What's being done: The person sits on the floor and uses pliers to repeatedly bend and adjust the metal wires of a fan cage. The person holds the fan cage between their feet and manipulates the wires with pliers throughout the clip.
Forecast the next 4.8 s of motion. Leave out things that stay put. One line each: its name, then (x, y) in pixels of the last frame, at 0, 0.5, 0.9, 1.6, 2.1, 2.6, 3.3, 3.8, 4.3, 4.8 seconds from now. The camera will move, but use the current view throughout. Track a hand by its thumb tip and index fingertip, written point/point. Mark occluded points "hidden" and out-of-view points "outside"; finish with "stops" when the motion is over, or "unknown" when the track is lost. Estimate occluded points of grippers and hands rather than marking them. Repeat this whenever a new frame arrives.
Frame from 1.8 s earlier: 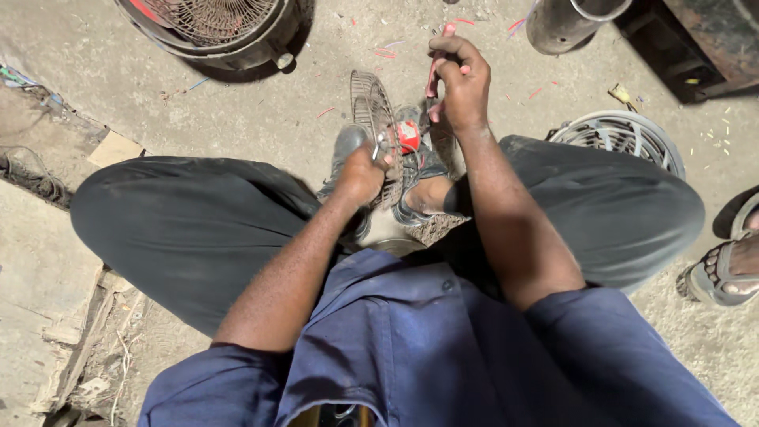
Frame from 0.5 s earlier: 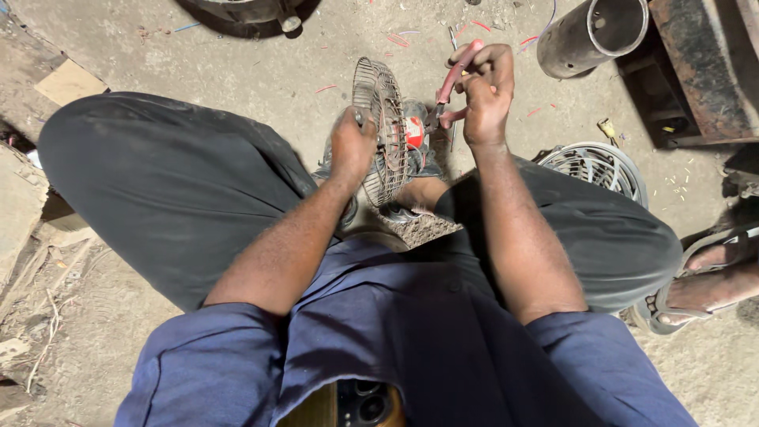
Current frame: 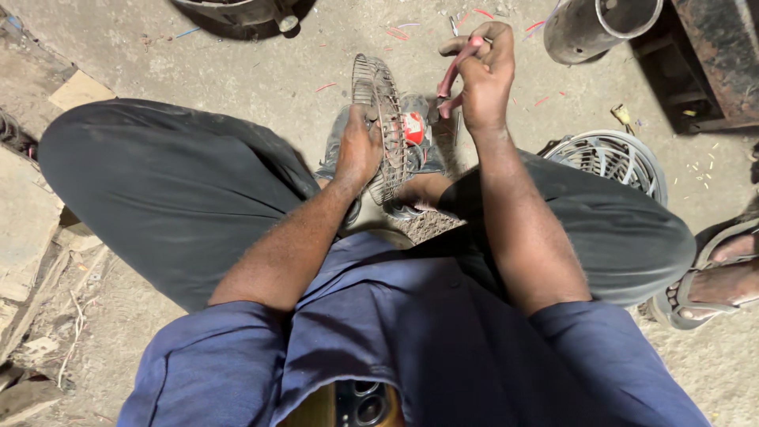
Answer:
left hand: (376, 127)/(365, 114) (374, 134)/(370, 120) (379, 143)/(372, 122) (375, 128)/(380, 113) (382, 131)/(378, 114) (386, 131)/(381, 111) (377, 84)/(371, 77) (363, 102)/(362, 85) (381, 126)/(371, 101) (366, 76)/(389, 88)
right hand: (466, 61)/(477, 36) (448, 76)/(479, 68) (445, 83)/(452, 45) (451, 73)/(454, 35) (451, 47)/(454, 39) (453, 51)/(446, 33) (456, 50)/(451, 25) (472, 49)/(467, 13) (475, 38)/(467, 12) (468, 42)/(460, 20)

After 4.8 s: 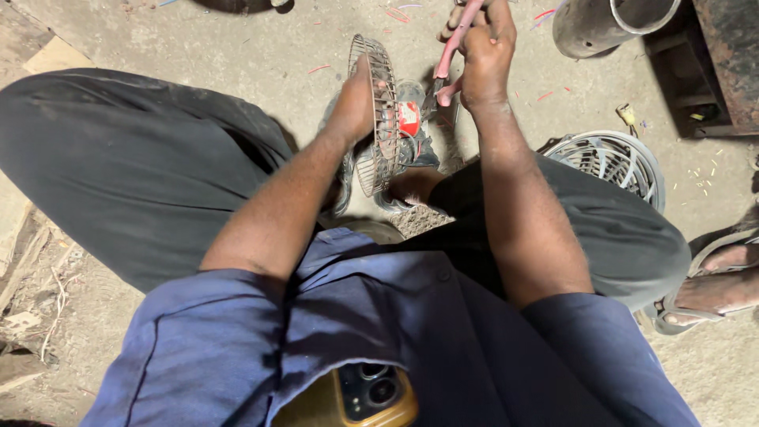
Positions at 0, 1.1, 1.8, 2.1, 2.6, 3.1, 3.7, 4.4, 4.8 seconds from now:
pink-handled pliers: (447, 69) (443, 71) (473, 66) (450, 71) (448, 73) (445, 69) (436, 52) stops
left hand: (363, 60)/(387, 74) (369, 50)/(390, 76) (363, 29)/(389, 59) (361, 39)/(380, 58) (375, 70)/(372, 59) (378, 59)/(379, 61) (360, 35)/(387, 61) (376, 56)/(375, 50) (368, 34)/(391, 60)
right hand: (472, 30)/(464, 6) (463, 35)/(458, 16) (506, 40)/(515, 16) (485, 54)/(494, 39) (472, 57)/(463, 47) (472, 42)/(462, 22) outside/(439, 4) (448, 2)/(442, 1) outside

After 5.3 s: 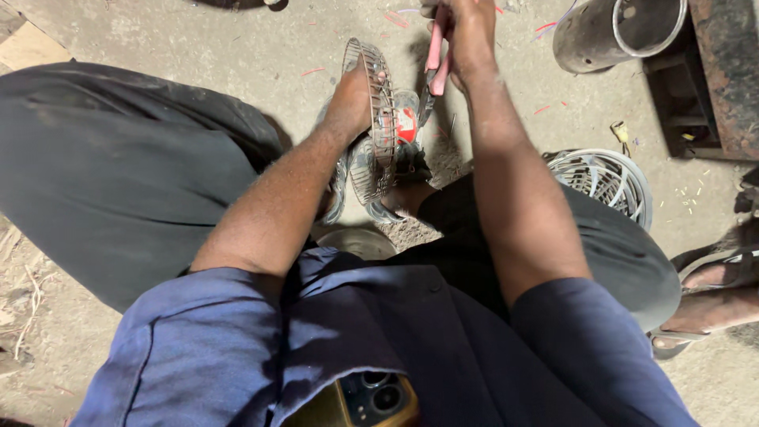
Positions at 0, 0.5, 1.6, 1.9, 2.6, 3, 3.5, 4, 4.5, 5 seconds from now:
pink-handled pliers: (435, 65) (437, 69) (447, 80) (451, 73) (446, 65) (439, 62) (434, 60) (434, 63) (445, 70) (434, 99)
left hand: (359, 47)/(383, 66) (361, 49)/(377, 73) (359, 78)/(378, 104) (355, 72)/(384, 100) (357, 72)/(382, 104) (365, 77)/(384, 105) (363, 89)/(375, 96) (381, 95)/(376, 81) (368, 67)/(387, 82) (367, 78)/(362, 70)
right hand: outside/(443, 7) (452, 8)/(445, 14) (471, 35)/(476, 11) (474, 41)/(489, 17) (468, 35)/outside (452, 25)/outside (450, 2)/outside outside/(438, 1) (465, 8)/(464, 3) (453, 31)/(464, 32)

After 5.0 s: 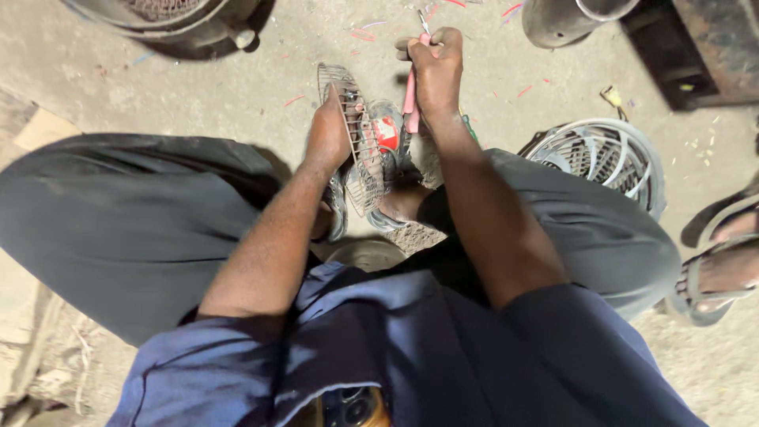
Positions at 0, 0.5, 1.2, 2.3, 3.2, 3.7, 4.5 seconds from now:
pink-handled pliers: (412, 103) (417, 94) (406, 76) stops
left hand: (345, 96)/(340, 89) (346, 103)/(344, 99) (347, 105)/(344, 103) (357, 104)/(345, 90) (347, 100)/(342, 92) (333, 95)/(325, 93) (368, 161)/(353, 140)
right hand: (416, 35)/(427, 33) (417, 68)/(418, 52) (407, 44)/(399, 7) (398, 36)/(392, 10) (410, 39)/(402, 29) (413, 36)/(405, 17) (407, 31)/(397, 7)

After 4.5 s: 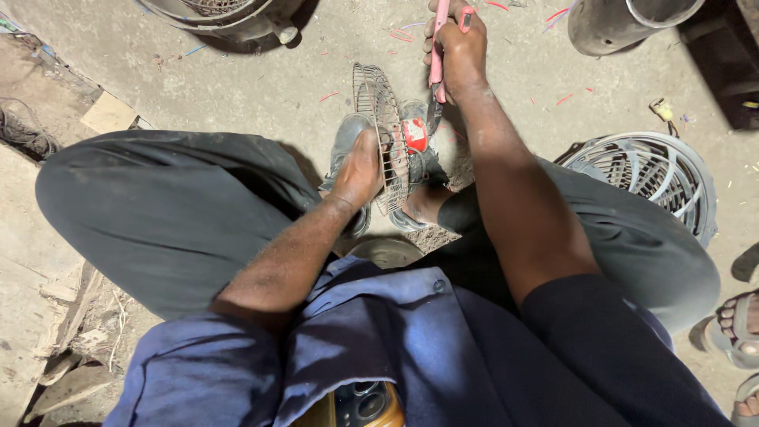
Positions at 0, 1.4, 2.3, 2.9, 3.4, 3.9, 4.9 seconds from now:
small metal socket wrench: hidden hidden (362, 98) hidden hidden (358, 133) (377, 153)
left hand: (393, 160)/(380, 138) (384, 137)/(374, 116) (367, 96)/(360, 93) (389, 155)/(377, 141) (382, 114)/(379, 94) (349, 115)/(346, 114) (378, 157)/(385, 148)

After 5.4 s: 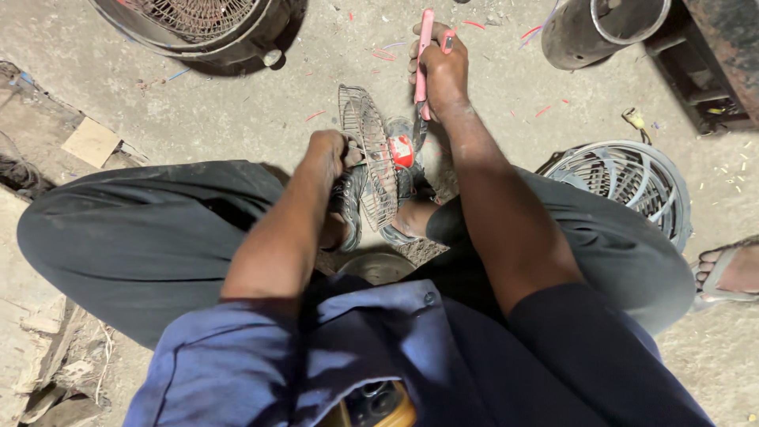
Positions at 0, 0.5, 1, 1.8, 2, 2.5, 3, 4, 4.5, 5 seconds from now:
left hand: (345, 136)/(357, 133) (348, 160)/(337, 171) (371, 180)/(363, 189) (363, 175)/(365, 173) (369, 187)/(375, 172) (375, 201)/(368, 189) (365, 152)/(359, 140) (370, 162)/(367, 150) (362, 151)/(362, 140) (368, 163)/(366, 160)

